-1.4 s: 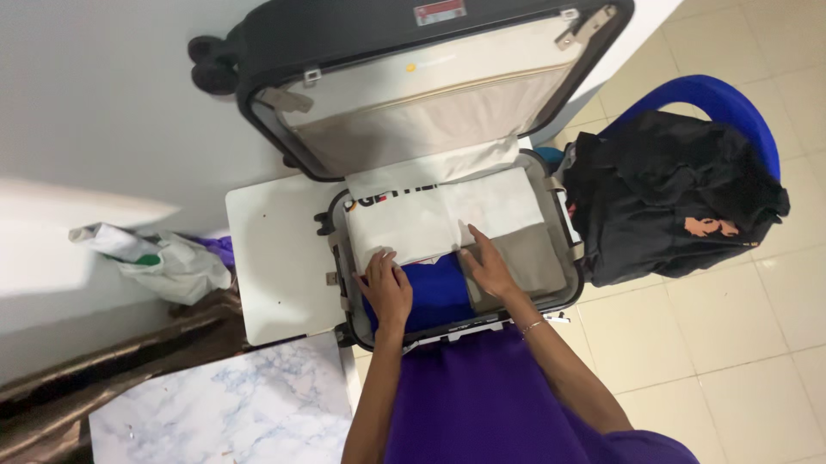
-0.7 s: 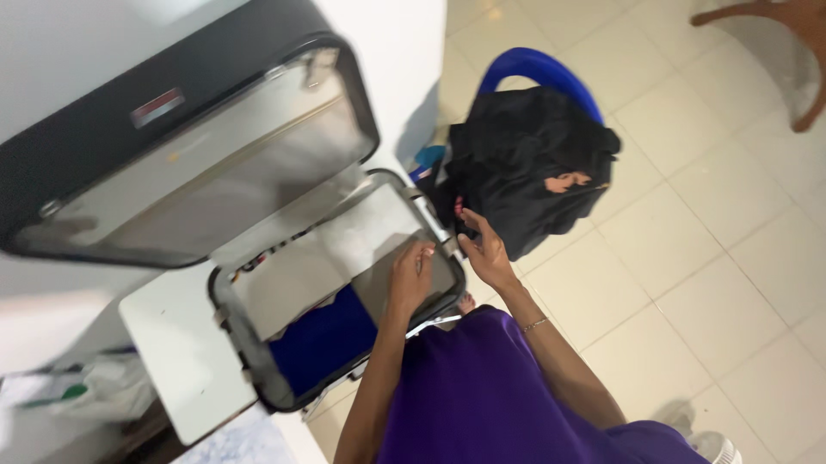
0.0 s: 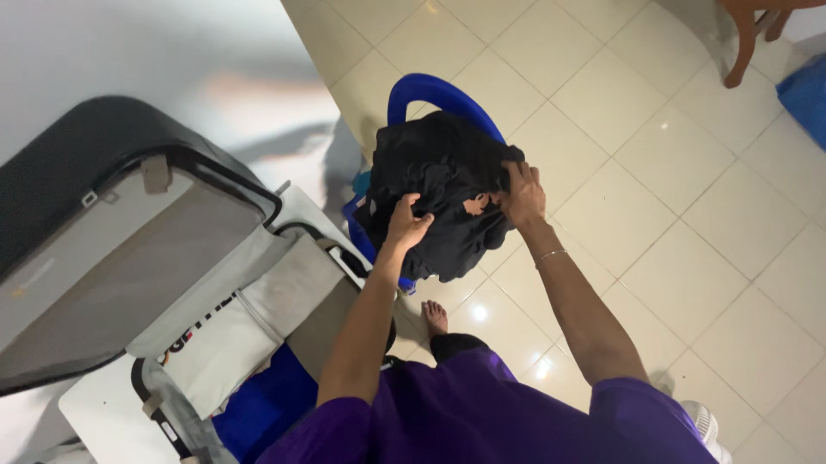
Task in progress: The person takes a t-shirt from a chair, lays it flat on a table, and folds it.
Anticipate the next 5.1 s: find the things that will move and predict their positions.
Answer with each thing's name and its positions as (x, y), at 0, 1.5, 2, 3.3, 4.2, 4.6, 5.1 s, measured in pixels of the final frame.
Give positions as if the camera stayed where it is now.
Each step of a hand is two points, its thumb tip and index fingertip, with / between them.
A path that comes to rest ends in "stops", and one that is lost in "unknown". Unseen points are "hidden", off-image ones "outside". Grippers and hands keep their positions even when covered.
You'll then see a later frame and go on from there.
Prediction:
black Pink Floyd t-shirt: (454, 187) (454, 185) (443, 193) (349, 326) outside outside outside
left hand: (430, 215)/(416, 194) (393, 131)/(403, 126) (380, 169)/(388, 164) (215, 351)/(258, 342) outside outside outside
right hand: (500, 200)/(504, 166) (502, 128)/(496, 147) (486, 117)/(468, 150) (372, 291)/(375, 270) outside outside outside

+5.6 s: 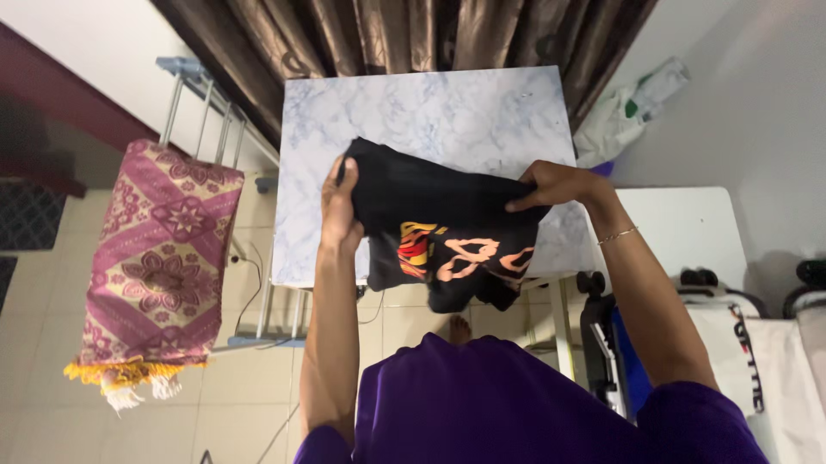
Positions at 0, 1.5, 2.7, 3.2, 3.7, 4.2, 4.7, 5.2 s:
black Pink Floyd t-shirt: (445, 226) (428, 204) (436, 214) (435, 213) (444, 221) (441, 221) (442, 220) (449, 228)
left hand: (352, 159)/(363, 150) (285, 120)/(284, 118) (358, 205)/(343, 188) (367, 227)/(352, 213) (360, 236)/(342, 221) (359, 238)/(341, 224) (351, 173)/(325, 162) (357, 139)/(335, 129)
right hand: (512, 212)/(520, 204) (551, 171)/(550, 159) (532, 200)/(549, 199) (545, 207)/(536, 206) (566, 214)/(574, 217) (523, 219)/(531, 203) (488, 198)/(493, 174) (425, 153)/(431, 141)

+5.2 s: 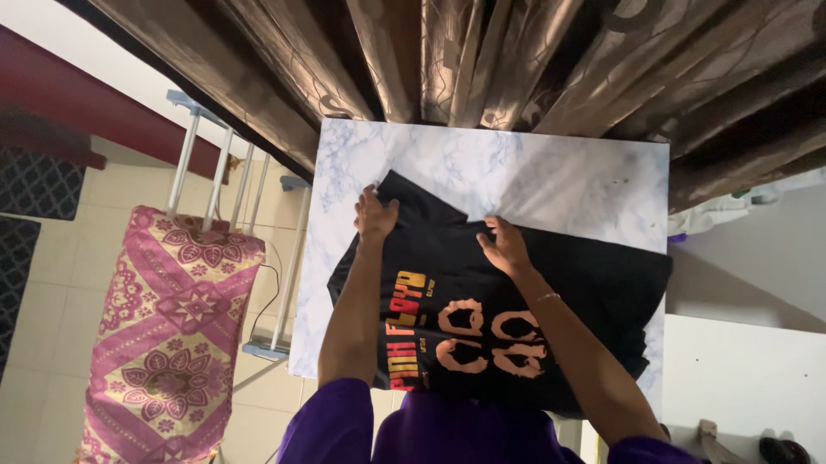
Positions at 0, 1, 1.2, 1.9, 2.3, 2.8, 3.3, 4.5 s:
black Pink Floyd t-shirt: (488, 309) (489, 308) (488, 306) (488, 306) (488, 306) (488, 306) (485, 302) (482, 292)
left hand: (397, 203)/(372, 185) (388, 174)/(394, 147) (387, 184)/(378, 165) (398, 241)/(384, 218) (393, 235)/(377, 211) (391, 226)/(376, 199) stops
right hand: (477, 234)/(486, 218) (474, 193)/(485, 167) (480, 207)/(496, 183) (468, 261)/(474, 234) (417, 220)/(412, 193) (454, 185)/(460, 156) (452, 198)/(473, 182) (428, 194)/(432, 167)

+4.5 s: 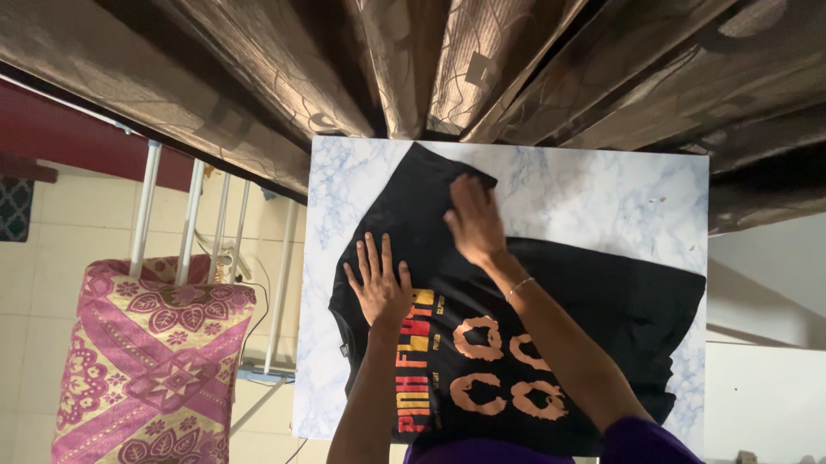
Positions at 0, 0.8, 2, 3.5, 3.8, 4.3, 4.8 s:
right hand: (442, 222)/(445, 191) (412, 228)/(401, 196) (657, 303)/(696, 299) (681, 253)/(697, 256) (687, 240)/(692, 240) (693, 258)/(710, 256) (636, 340)/(648, 346)

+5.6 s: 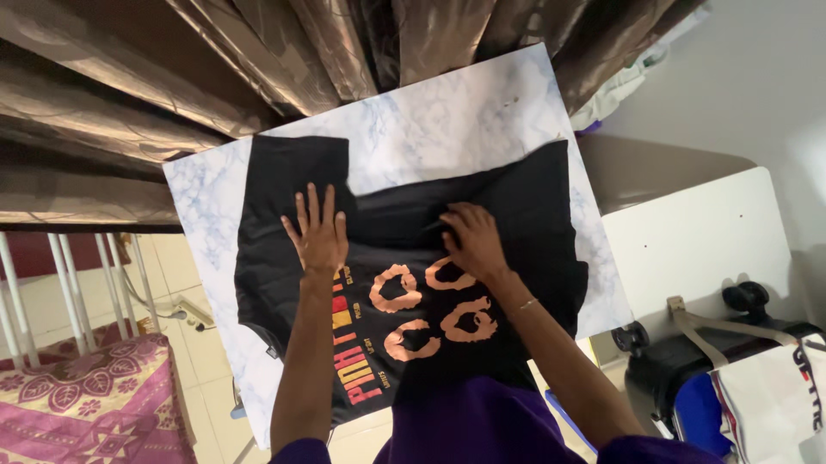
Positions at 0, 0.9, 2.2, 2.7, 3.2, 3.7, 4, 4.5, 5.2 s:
left hand: (344, 213)/(334, 186) (302, 175)/(281, 151) (368, 186)/(362, 173) (393, 218)/(386, 191) (394, 217)/(387, 190) (394, 216)/(387, 188) (394, 216)/(387, 190) (390, 217)/(382, 190) (276, 268)/(248, 251)
right hand: (448, 234)/(445, 217) (544, 172)/(580, 161) (576, 170)/(574, 178) (567, 203)/(567, 209) (569, 225)/(575, 237) (565, 164)/(578, 159) (566, 149)/(574, 149) (454, 220)/(453, 194) (450, 220)/(454, 187)

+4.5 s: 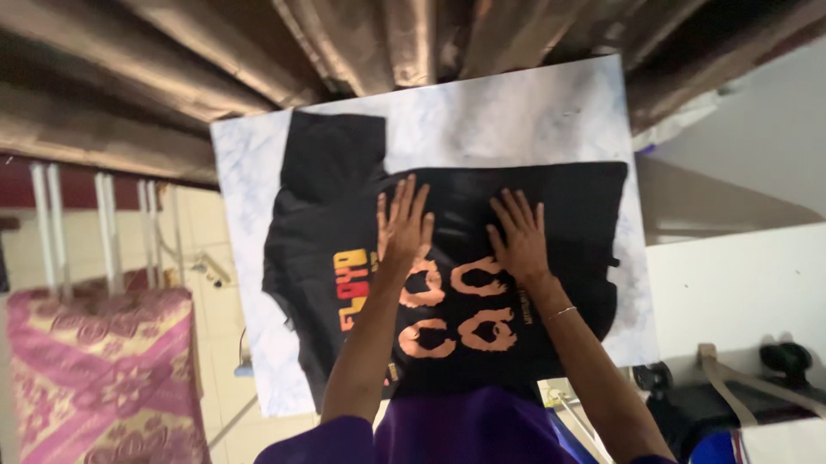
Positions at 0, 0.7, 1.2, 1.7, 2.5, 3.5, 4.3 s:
left hand: (427, 212)/(423, 184) (306, 244)/(281, 223) (307, 254)/(282, 233) stops
right hand: (491, 226)/(495, 199) (487, 226)/(497, 193) (316, 237)/(294, 212) (305, 225)/(279, 201) (318, 213)/(289, 195) (311, 149)/(291, 119) (355, 172)/(344, 136)

